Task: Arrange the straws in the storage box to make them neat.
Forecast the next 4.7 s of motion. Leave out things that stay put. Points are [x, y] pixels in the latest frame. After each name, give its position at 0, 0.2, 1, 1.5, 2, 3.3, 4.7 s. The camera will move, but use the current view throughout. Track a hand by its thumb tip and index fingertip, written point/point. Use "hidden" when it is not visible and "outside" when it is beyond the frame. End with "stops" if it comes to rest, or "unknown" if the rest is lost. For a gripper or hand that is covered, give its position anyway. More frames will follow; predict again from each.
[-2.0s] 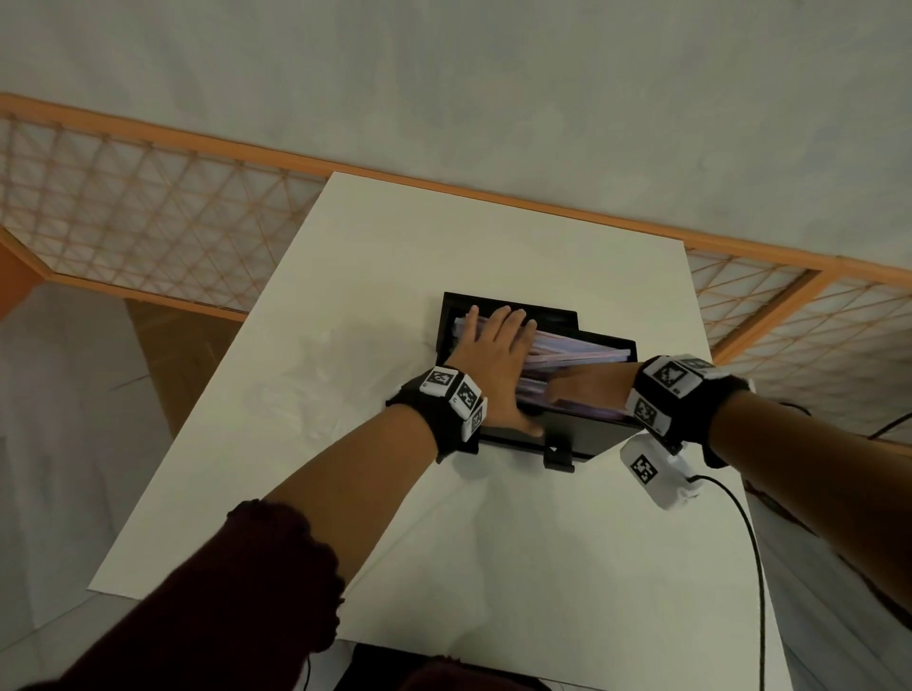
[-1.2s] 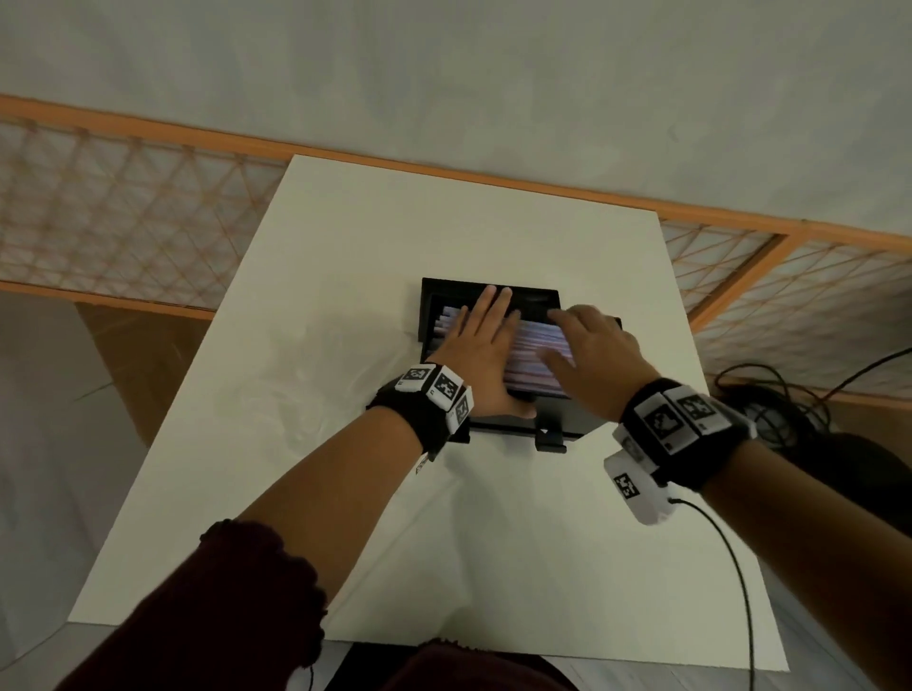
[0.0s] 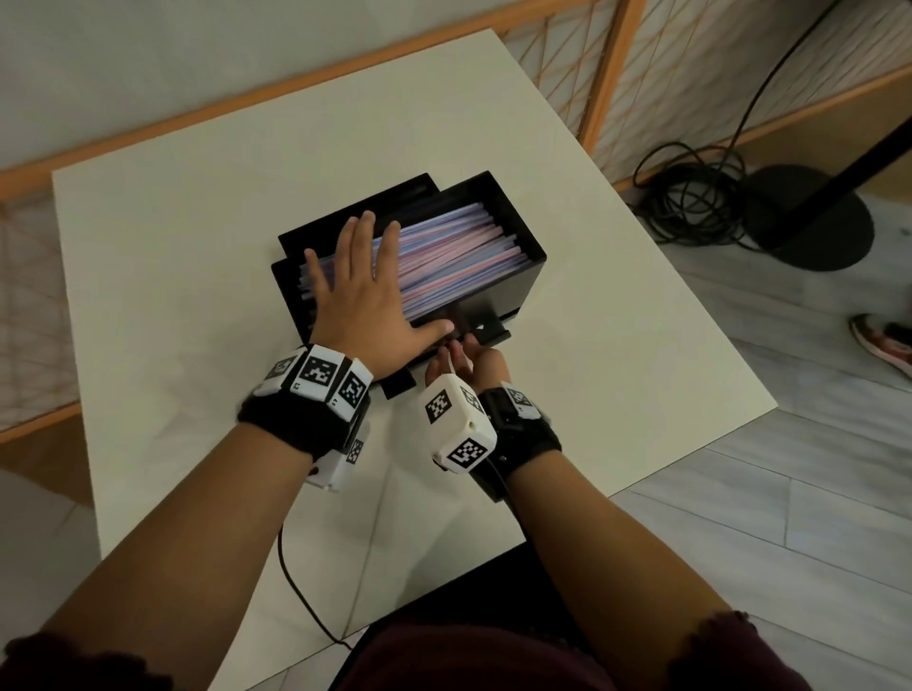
right hand: [463, 344]/[461, 333] [455, 336]/[450, 332] [461, 319]/[467, 307] [507, 288]/[472, 298] [509, 286]/[467, 302] [515, 301]/[496, 319] [454, 158]/[457, 136]

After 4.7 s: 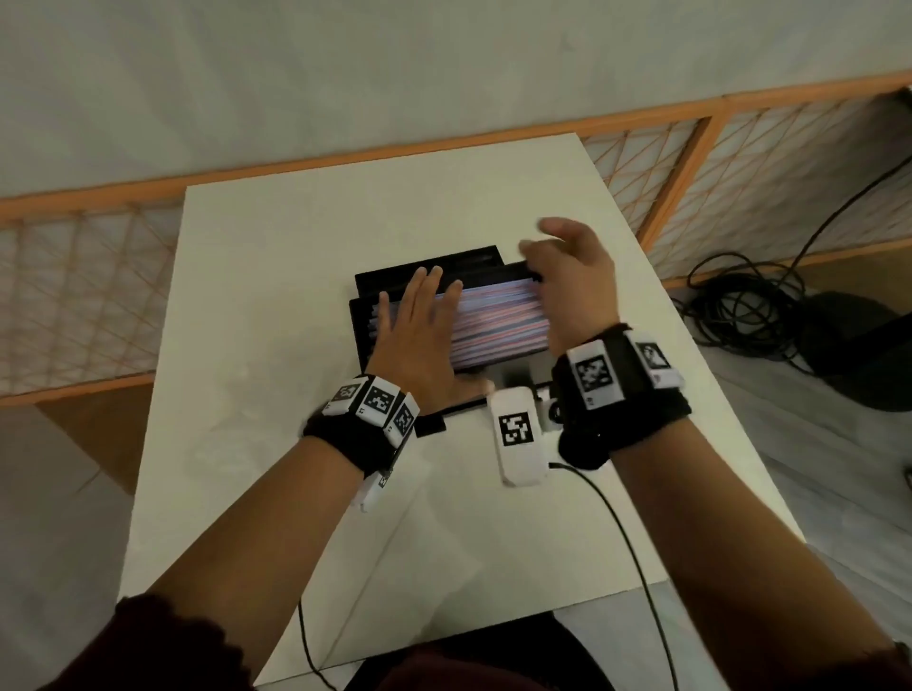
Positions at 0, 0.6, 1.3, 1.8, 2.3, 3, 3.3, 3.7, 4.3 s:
black storage box: [459, 335] [459, 335] [459, 335] [480, 333] [454, 325] [462, 324] [462, 324] [466, 323] [443, 302]
bunch of pink and blue straws: [462, 325] [464, 331] [461, 315] [473, 323] [448, 317] [451, 312] [453, 311] [460, 313] [440, 290]
left hand: [499, 375]/[455, 278] [476, 394]/[421, 293] [481, 381]/[425, 280] [351, 287]/[414, 300] [302, 264]/[383, 274] [445, 341]/[396, 309] [446, 334]/[400, 299] [319, 276]/[398, 299] [290, 259]/[371, 269]
right hand: [527, 249]/[534, 232] [484, 357]/[465, 304] [490, 341]/[466, 291] [570, 251]/[538, 275] [547, 239]/[516, 262] [463, 345]/[475, 331] [461, 339]/[494, 354] [539, 231]/[521, 270] [526, 195]/[499, 233]

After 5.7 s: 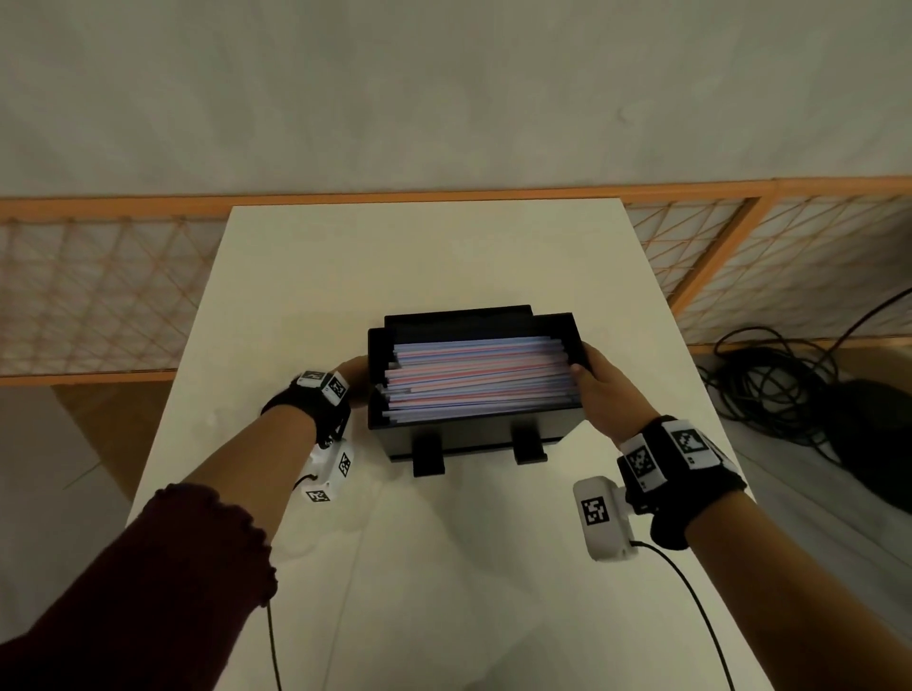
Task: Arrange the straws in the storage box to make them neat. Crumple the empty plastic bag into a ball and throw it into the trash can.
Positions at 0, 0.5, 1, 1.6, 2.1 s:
black storage box: [477, 386] [477, 390] [476, 392] [465, 412] [465, 412]
bunch of pink and blue straws: [477, 379] [477, 382] [479, 382] [457, 403] [457, 403]
clear plastic bag: [243, 526] [243, 526] [243, 526] [197, 463] [295, 419]
left hand: [385, 361]/[403, 371] [367, 382]/[367, 379] [340, 363]/[357, 326] [252, 430]/[246, 394] [389, 427]/[383, 366]
right hand: [573, 363]/[561, 343] [580, 377]/[567, 355] [573, 345]/[591, 339] [425, 398]/[423, 368] [389, 352]/[429, 299]

